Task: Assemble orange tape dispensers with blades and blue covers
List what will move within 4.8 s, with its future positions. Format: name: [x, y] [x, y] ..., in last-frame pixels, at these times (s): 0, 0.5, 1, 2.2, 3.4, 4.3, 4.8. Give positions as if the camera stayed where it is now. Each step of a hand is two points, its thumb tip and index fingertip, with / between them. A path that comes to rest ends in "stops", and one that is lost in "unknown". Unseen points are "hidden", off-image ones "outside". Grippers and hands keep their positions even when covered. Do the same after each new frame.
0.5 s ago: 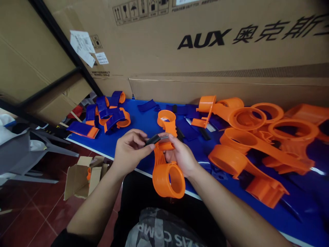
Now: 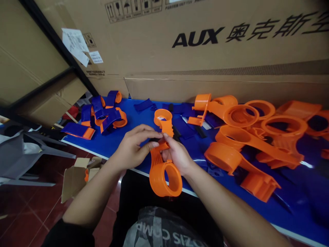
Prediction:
orange tape dispenser body: [164, 170] [164, 167] hidden [168, 165] [165, 164] [152, 165] [151, 162]
small black plastic insert: [154, 141] [162, 134] [158, 139] [166, 135] [165, 134] [159, 137] [158, 137]
small blue plastic flap: [153, 107] [153, 107] [153, 107] [153, 107] [155, 88] [156, 150] [150, 144]
left hand: [157, 142]/[163, 135] [164, 144]/[168, 142] [160, 144]/[162, 134] [147, 109]/[144, 103] [152, 92]/[152, 91] [153, 153]/[155, 152] [151, 150]/[154, 137]

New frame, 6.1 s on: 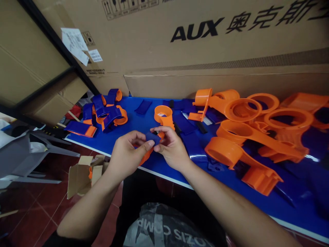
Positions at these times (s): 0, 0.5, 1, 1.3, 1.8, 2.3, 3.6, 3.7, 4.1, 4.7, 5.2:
orange tape dispenser body: [149, 151] [148, 153] [145, 152] [145, 149] [144, 149] [144, 151] [145, 146] [144, 146] [144, 146] [146, 145] [144, 140]
small black plastic insert: hidden hidden hidden [150, 139] hidden hidden hidden hidden hidden [157, 143] [160, 141]
small blue plastic flap: [152, 138] [150, 140] [148, 142] [146, 144] [148, 143] [145, 142] [148, 143] [148, 143] [150, 144] [151, 151] hidden
left hand: [154, 141]/[147, 138] [154, 144]/[152, 133] [151, 145]/[149, 134] [149, 146]/[147, 137] [151, 146]/[149, 137] [149, 146]/[145, 137] [150, 146]/[151, 137] [151, 146]/[153, 138] [150, 148]/[154, 139] [153, 156]/[153, 148] [156, 157]/[158, 147]
right hand: [153, 147]/[154, 130] [148, 149]/[151, 131] [146, 149]/[149, 130] [146, 149]/[150, 132] [147, 148]/[150, 133] [146, 149]/[149, 134] [146, 149]/[152, 132] [146, 150]/[152, 131] [147, 152]/[149, 135] [154, 145]/[152, 141] [159, 146]/[157, 138]

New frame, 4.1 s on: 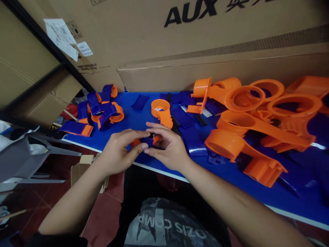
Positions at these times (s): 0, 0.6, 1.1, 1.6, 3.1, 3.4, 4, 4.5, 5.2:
orange tape dispenser body: [140, 143] [142, 142] [140, 136] [140, 136] [144, 143] [137, 148] [137, 144] [136, 134] [139, 132]
small blue plastic flap: [147, 141] [148, 147] hidden hidden [155, 136] [157, 136] [157, 133] [159, 132] hidden
large curved blue cover: [139, 102] [139, 102] [139, 102] [139, 102] [139, 102] [139, 102] [112, 122] [71, 152] [119, 131]
left hand: [146, 145]/[150, 135] [150, 153]/[149, 145] [153, 154]/[155, 143] [155, 152]/[153, 143] [153, 148]/[151, 128] [134, 147]/[131, 134] unknown
right hand: [143, 149]/[145, 131] [151, 141]/[149, 137] [156, 142]/[153, 134] [157, 141]/[153, 135] [149, 136]/[155, 125] [148, 138]/[153, 125] [149, 136]/[151, 126] [149, 137]/[153, 126] [148, 143]/[143, 136]

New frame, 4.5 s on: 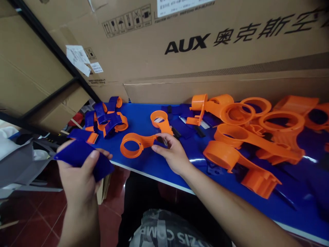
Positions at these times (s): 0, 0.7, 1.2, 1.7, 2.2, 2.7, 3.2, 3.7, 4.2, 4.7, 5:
orange tape dispenser body: [140, 143] [142, 142] [152, 138] [150, 144] [151, 143] [148, 143] [157, 140] [154, 142] [153, 147] [152, 146] [154, 142]
large curved blue cover: [85, 158] [123, 141] [135, 150] [144, 147] [147, 152] [144, 155] [148, 133] [144, 137] [145, 141] [146, 144] [147, 141]
left hand: [97, 146]/[79, 137] [136, 140]/[125, 125] [149, 162]/[135, 131] [143, 149]/[159, 145] [145, 152]/[160, 146] [143, 152]/[159, 150] [133, 156]/[127, 139] [145, 153]/[146, 154] [145, 153]/[143, 159] [146, 156]/[145, 152] [144, 157]/[145, 152]
right hand: [151, 146]/[155, 136] [151, 152]/[146, 145] [161, 142]/[151, 141] [160, 134]/[152, 151] [159, 136]/[152, 152] [154, 147]/[147, 151] [161, 142]/[154, 148] [158, 144]/[153, 148] [158, 151]/[150, 150] [157, 158]/[148, 150] [158, 157]/[148, 150]

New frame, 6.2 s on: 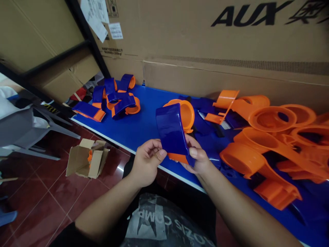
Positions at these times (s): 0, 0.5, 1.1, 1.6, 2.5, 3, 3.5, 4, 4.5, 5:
orange tape dispenser body: [180, 132] [178, 133] [178, 128] [189, 156] [176, 174] [178, 176] [175, 175] [182, 127] [167, 113] hidden
large curved blue cover: [172, 130] [169, 133] [164, 133] [147, 160] [153, 172] [156, 174] [152, 173] [163, 125] [153, 118] hidden
left hand: [167, 149]/[165, 149] [166, 150]/[161, 149] [159, 151]/[155, 136] [162, 164]/[151, 138] [154, 160]/[159, 141] [154, 162]/[159, 143] [155, 167]/[160, 142] [161, 151]/[160, 128] [156, 131]/[150, 111] unknown
right hand: [186, 148]/[169, 138] [183, 150]/[170, 141] [173, 155]/[169, 139] [163, 160]/[169, 137] [167, 159]/[163, 144] [167, 161]/[164, 144] [164, 162]/[161, 145] [162, 154]/[167, 139] [165, 161]/[170, 120] [160, 150]/[168, 119]

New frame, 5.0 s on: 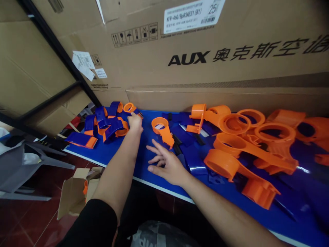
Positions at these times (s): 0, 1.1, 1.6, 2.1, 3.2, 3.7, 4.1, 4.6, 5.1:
orange tape dispenser body: [163, 131] [148, 127] [161, 138] [157, 133] [183, 131] [167, 138] [162, 141] stops
small metal blade: hidden [162, 126] [162, 126] [162, 126] hidden [151, 156] [154, 160] [157, 160] [162, 161]
right hand: [148, 169]/[152, 137] [170, 147]/[173, 143] [168, 145]/[161, 138] [172, 145]/[157, 142] [179, 133]/[175, 131] [170, 137]/[167, 134] [166, 138]/[164, 137] stops

